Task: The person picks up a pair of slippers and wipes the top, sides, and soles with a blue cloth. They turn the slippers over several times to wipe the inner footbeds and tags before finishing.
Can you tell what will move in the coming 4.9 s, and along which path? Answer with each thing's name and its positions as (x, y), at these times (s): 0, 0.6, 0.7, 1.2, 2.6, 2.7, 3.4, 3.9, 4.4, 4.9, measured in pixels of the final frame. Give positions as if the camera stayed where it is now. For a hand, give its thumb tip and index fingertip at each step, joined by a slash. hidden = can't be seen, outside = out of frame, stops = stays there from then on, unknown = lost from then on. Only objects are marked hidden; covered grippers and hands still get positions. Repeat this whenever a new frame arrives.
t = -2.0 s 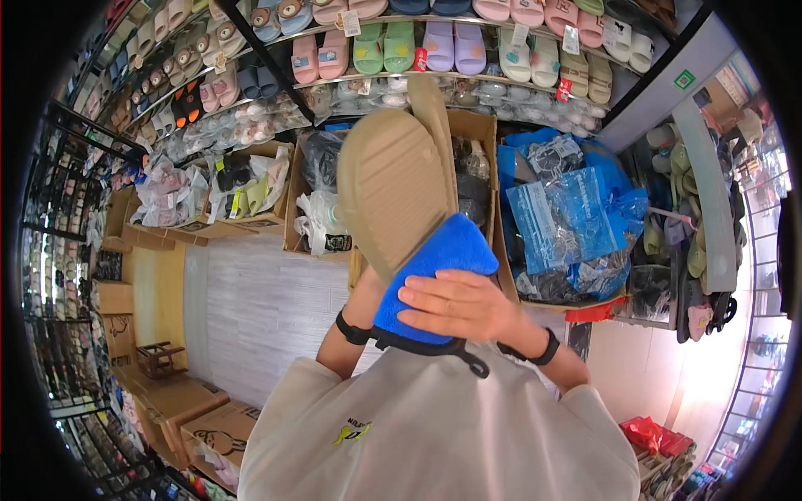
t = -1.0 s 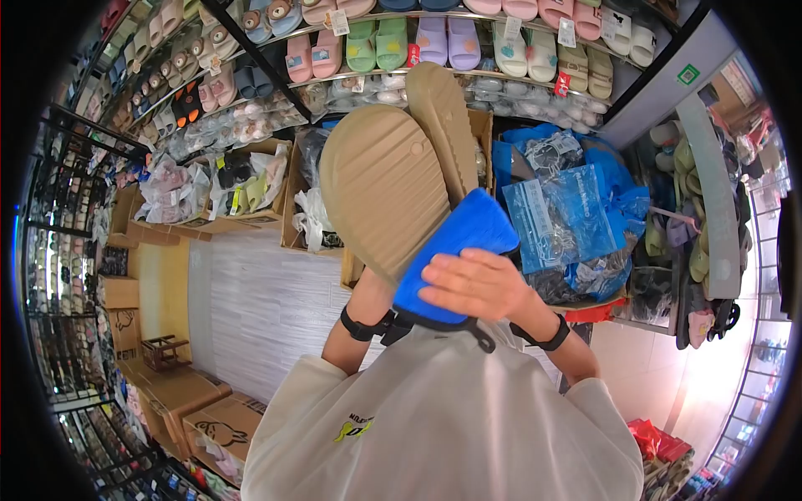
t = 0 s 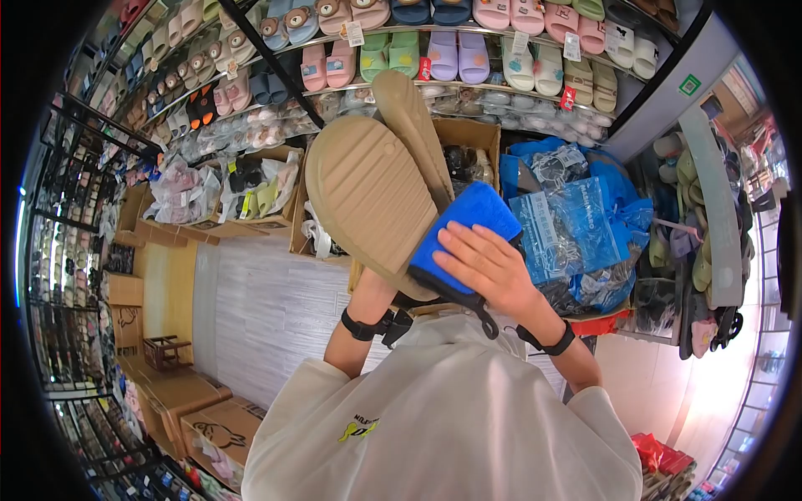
pair of khaki slippers: (380, 194) (381, 191) (382, 192) (383, 205) (422, 210) (428, 211) (423, 241) (406, 233) (384, 207) (415, 186)
blue cloth with black trim: (465, 243) (446, 269) (444, 274) (474, 236) (527, 257) (532, 259) (535, 266) (502, 294) (526, 241) (490, 242)
left hand: (391, 216)/(410, 196) (391, 219)/(408, 200) (391, 222)/(408, 203) (396, 226)/(413, 207) (438, 227)/(449, 209) (443, 229)/(453, 212) (435, 267)/(441, 249) (416, 261)/(421, 245) (399, 236)/(404, 219) (418, 198)/(421, 181)
right hand: (464, 271)/(440, 251) (445, 296)/(418, 283) (444, 301)/(415, 292) (469, 259)/(449, 230) (523, 282)/(506, 251) (527, 283)/(511, 254) (531, 286)/(515, 265) (504, 323)/(482, 313) (519, 261)/(505, 229) (489, 265)/(486, 232)

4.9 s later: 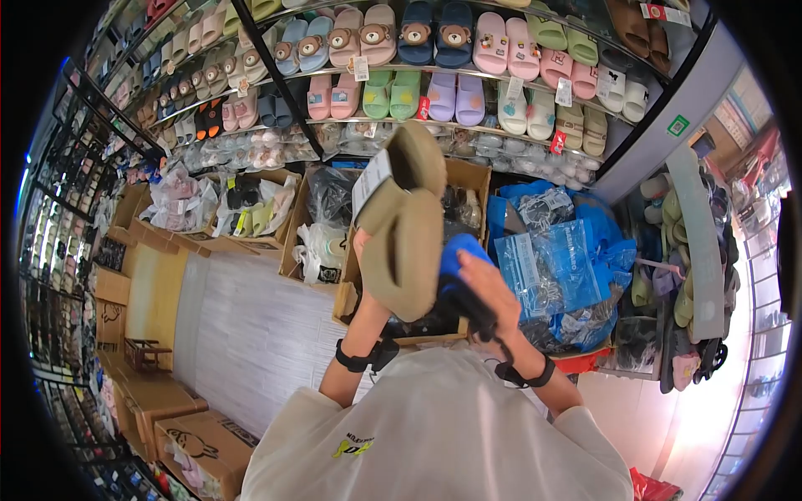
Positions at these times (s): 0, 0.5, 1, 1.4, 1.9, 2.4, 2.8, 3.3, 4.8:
pair of khaki slippers: (401, 223) (405, 234) (375, 215) (386, 209) (401, 215) (406, 216) (422, 225) (426, 244) (395, 219)
blue cloth with black trim: (464, 278) (504, 239) (492, 258) (490, 257) (511, 238) (484, 276) (517, 232) (483, 240) (468, 268)
left hand: (403, 234)/(407, 219) (388, 240)/(391, 229) (368, 226)/(362, 210) (391, 225)/(378, 207) (409, 236)/(394, 215) (408, 233)/(395, 213) (409, 232)/(404, 212) (417, 230)/(435, 219) (395, 215)/(398, 200)
right hand: (462, 299)/(460, 269) (496, 261)/(492, 221) (490, 279)/(473, 256) (477, 279)/(466, 255) (499, 253)/(497, 221) (472, 297)/(455, 285) (508, 241)/(521, 209) (474, 250)/(486, 215) (460, 280)/(469, 238)

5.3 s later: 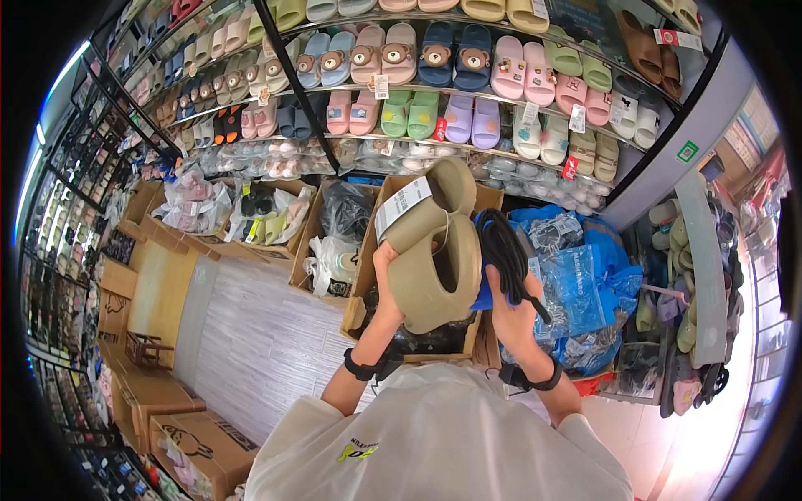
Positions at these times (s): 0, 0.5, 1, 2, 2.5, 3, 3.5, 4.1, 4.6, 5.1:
pair of khaki slippers: (429, 244) (427, 246) (426, 244) (453, 266) (472, 258) (480, 280) (457, 280) (394, 289) (390, 302) (376, 312)
blue cloth with black trim: (499, 259) (500, 263) (503, 268) (524, 247) (525, 299) (534, 283) (513, 300) (426, 352) (408, 355) (415, 347)
left hand: (422, 245)/(425, 228) (421, 244)/(424, 231) (417, 243)/(417, 228) (434, 251)/(465, 245) (465, 249)/(474, 235) (465, 272)/(474, 262) (442, 283)/(471, 280) (374, 297)/(401, 289) (378, 312)/(397, 303) (359, 308)/(380, 301)
right hand: (486, 273)/(493, 247) (491, 266)/(502, 230) (488, 287)/(492, 255) (513, 270)/(508, 245) (509, 327)/(505, 320) (525, 299)/(532, 276) (504, 307)/(515, 278) (419, 374)/(404, 371) (407, 375)/(390, 356) (416, 359)/(409, 331)

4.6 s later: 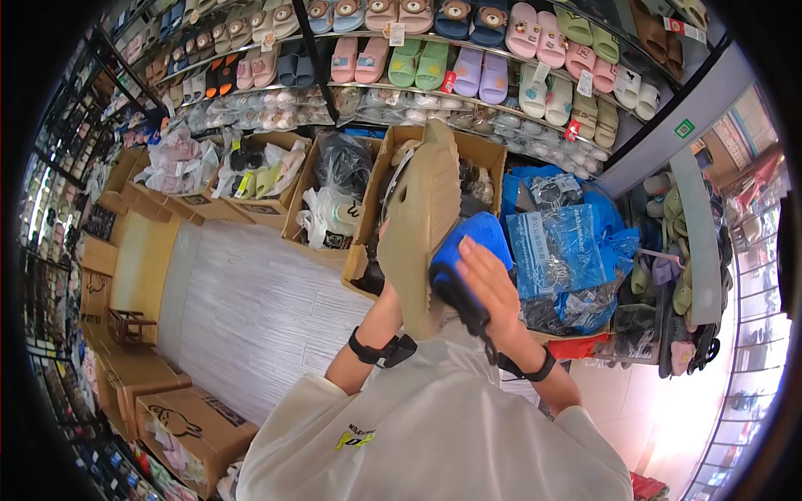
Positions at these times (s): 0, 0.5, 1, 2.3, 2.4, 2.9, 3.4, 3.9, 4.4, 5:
pair of khaki slippers: (420, 228) (412, 232) (401, 227) (395, 229) (396, 226) (393, 218) (381, 205) (379, 206) (375, 202) (364, 205)
blue cloth with black trim: (470, 263) (465, 263) (445, 309) (449, 276) (443, 280) (443, 270) (423, 288) (449, 265) (441, 280) (425, 300)
left hand: (408, 239)/(426, 231) (394, 228)/(417, 220) (383, 239)/(407, 230) (385, 242)/(413, 234) (387, 246)/(414, 238) (382, 230)/(409, 221) (380, 219)/(404, 210) (391, 225)/(413, 215) (384, 214)/(404, 203) (370, 235)/(387, 222)
right hand: (463, 290)/(454, 261) (464, 279)/(460, 244) (441, 334)/(423, 328) (449, 294)/(438, 260) (441, 304)/(425, 274) (444, 283)/(439, 248) (430, 311)/(407, 301) (445, 285)/(437, 255) (442, 305)/(427, 281) (425, 326)/(401, 321)

